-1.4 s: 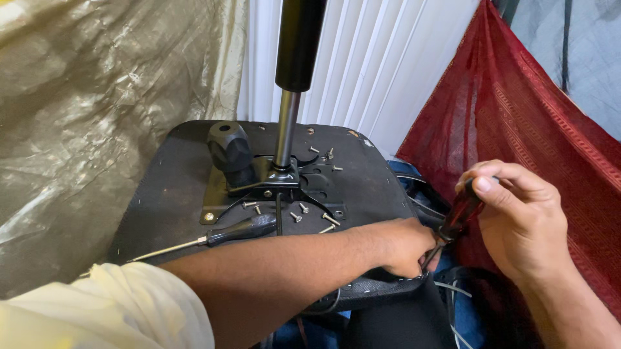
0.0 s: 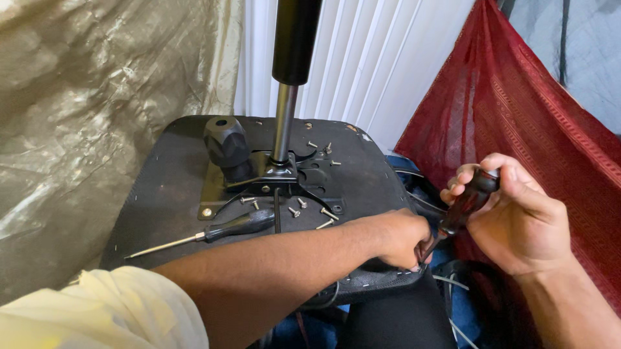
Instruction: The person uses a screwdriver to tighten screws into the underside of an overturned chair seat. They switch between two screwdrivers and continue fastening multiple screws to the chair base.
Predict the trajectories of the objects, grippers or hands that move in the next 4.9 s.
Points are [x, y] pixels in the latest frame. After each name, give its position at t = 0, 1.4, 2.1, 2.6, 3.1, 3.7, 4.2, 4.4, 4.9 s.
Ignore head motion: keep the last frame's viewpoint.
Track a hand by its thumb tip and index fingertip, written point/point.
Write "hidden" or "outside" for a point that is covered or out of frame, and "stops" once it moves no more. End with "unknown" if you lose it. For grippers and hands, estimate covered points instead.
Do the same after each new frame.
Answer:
red and black screwdriver: [454, 220] [450, 222] [452, 211] [451, 210] [453, 207] [448, 207] [384, 218] [362, 217] [324, 228]
black-handled screwdriver: [208, 235] [208, 235] [208, 235] [208, 235] [208, 235] [208, 235] [208, 235] [208, 235] [192, 227]
left hand: [413, 270]/[423, 261] [415, 271]/[426, 265] [429, 260]/[420, 246] [436, 240]/[436, 216] [454, 240]/[441, 219] [451, 257]/[447, 216] [381, 175]/[375, 173] [290, 190]/[293, 183] [223, 233]/[220, 208]
right hand: [510, 167]/[489, 169] [501, 181]/[481, 185] [458, 174]/[466, 156] [472, 180]/[462, 162] [483, 172]/[462, 155] [479, 174]/[463, 155] [445, 192]/[431, 188] [426, 205]/[411, 207] [369, 240]/[365, 214]

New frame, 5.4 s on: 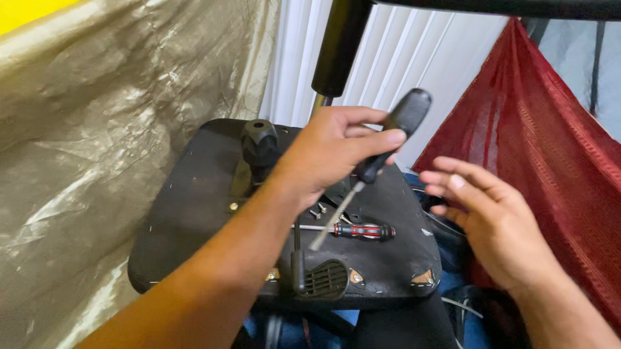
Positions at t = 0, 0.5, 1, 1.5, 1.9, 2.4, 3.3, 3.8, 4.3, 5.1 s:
black-handled screwdriver: [369, 172] [481, 211] [484, 222] [481, 221] [479, 220] [470, 222] [474, 226] [472, 225] [481, 227] [478, 227]
left hand: [395, 142]/[398, 128] [481, 227]/[477, 197] [470, 251]/[475, 242] [464, 246]/[477, 242] [450, 243]/[470, 240] [438, 268]/[452, 265] [435, 271]/[445, 271] [434, 262]/[449, 270] [432, 266]/[450, 269] [431, 268]/[450, 270]
right hand: [456, 182]/[437, 166] [499, 168]/[497, 148] [490, 177]/[511, 153] [486, 174]/[514, 156] [498, 182]/[503, 153] [486, 181]/[490, 155] [492, 184]/[499, 162] [490, 186]/[498, 164] [516, 179]/[517, 162] [510, 176]/[509, 166]

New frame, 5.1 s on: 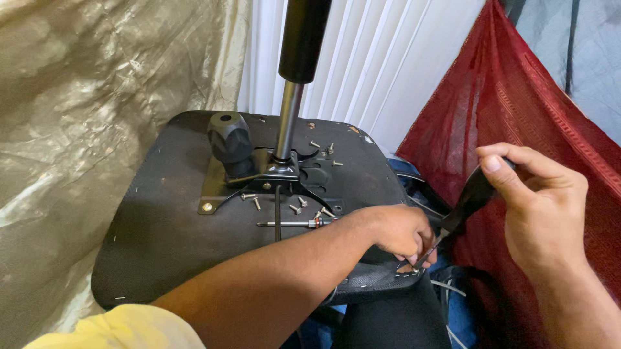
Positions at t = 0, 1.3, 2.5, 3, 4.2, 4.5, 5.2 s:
left hand: [415, 260]/[433, 261] [425, 265]/[434, 260] [462, 242]/[434, 216] [444, 232]/[454, 217] [444, 240]/[447, 211] [446, 233]/[454, 220] [444, 230]/[462, 216]
right hand: [485, 164]/[484, 154] [508, 167]/[481, 155] [481, 177]/[484, 155] [495, 169]/[477, 146] [495, 167]/[476, 141] [511, 163]/[476, 147] [499, 159]/[468, 145]

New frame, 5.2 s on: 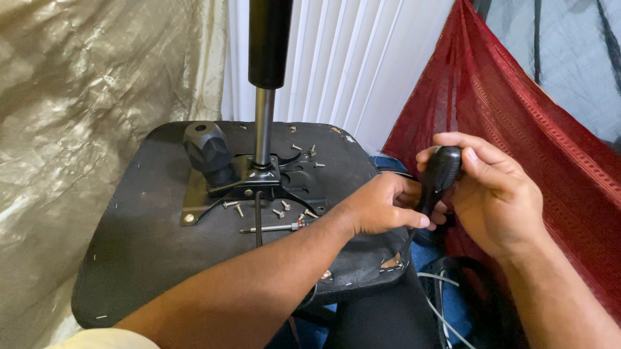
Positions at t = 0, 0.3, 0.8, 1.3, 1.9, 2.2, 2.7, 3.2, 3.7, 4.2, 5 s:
left hand: [426, 224]/[444, 209] [436, 231]/[413, 211] [424, 226]/[446, 212] [423, 223]/[442, 211] [421, 220]/[439, 208] [419, 218]/[440, 206] [419, 216]/[439, 205] [419, 215]/[440, 203] [419, 220]/[443, 207] [428, 229]/[441, 215] [433, 224]/[445, 209]
right hand: [471, 150]/[442, 139] [448, 163]/[438, 138] [478, 153]/[444, 139] [452, 167]/[442, 138] [468, 156]/[439, 136] [454, 160]/[434, 140] [458, 161]/[438, 141] [459, 161]/[440, 140] [455, 171]/[445, 143] [452, 171]/[441, 148] [432, 174]/[441, 138]

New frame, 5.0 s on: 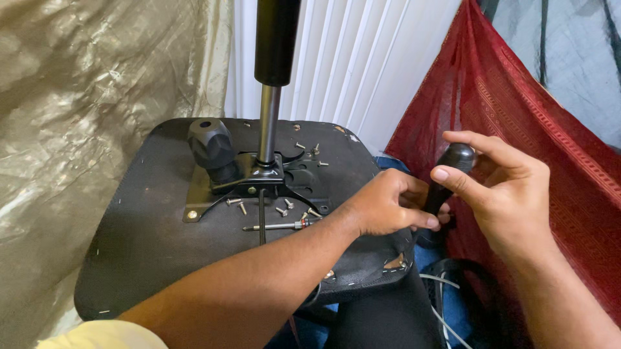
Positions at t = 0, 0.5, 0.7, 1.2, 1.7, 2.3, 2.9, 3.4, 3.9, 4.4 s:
left hand: [436, 225]/[448, 209] [431, 222]/[447, 210] [431, 222]/[447, 212] [431, 217]/[449, 207] [427, 225]/[446, 210] [437, 231]/[437, 206] [440, 234]/[414, 214] [431, 227]/[441, 213] [435, 231]/[441, 211] [435, 241]/[415, 216]
right hand: [436, 174]/[446, 138] [431, 175]/[445, 141] [431, 173]/[448, 140] [440, 167]/[457, 135] [473, 173]/[459, 140] [452, 172]/[443, 140] [452, 168]/[444, 145] [475, 158]/[452, 135] [472, 160]/[453, 139] [454, 168]/[446, 142]

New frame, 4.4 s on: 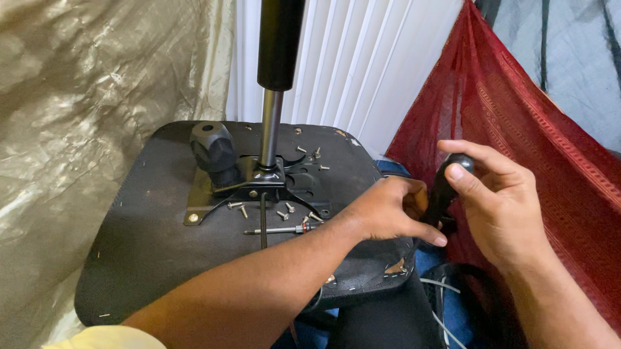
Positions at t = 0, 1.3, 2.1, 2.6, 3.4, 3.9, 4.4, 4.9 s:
left hand: [436, 243]/[415, 219] [436, 240]/[417, 216] [427, 224]/[450, 208] [425, 226]/[450, 209] [424, 229]/[452, 212] [429, 232]/[446, 219] [435, 239]/[424, 213] [437, 238]/[421, 216]
right hand: [454, 171]/[446, 145] [461, 165]/[449, 143] [482, 152]/[471, 135] [467, 157]/[468, 137] [463, 164]/[467, 142] [483, 159]/[454, 144] [473, 159]/[451, 141] [465, 160]/[449, 142]

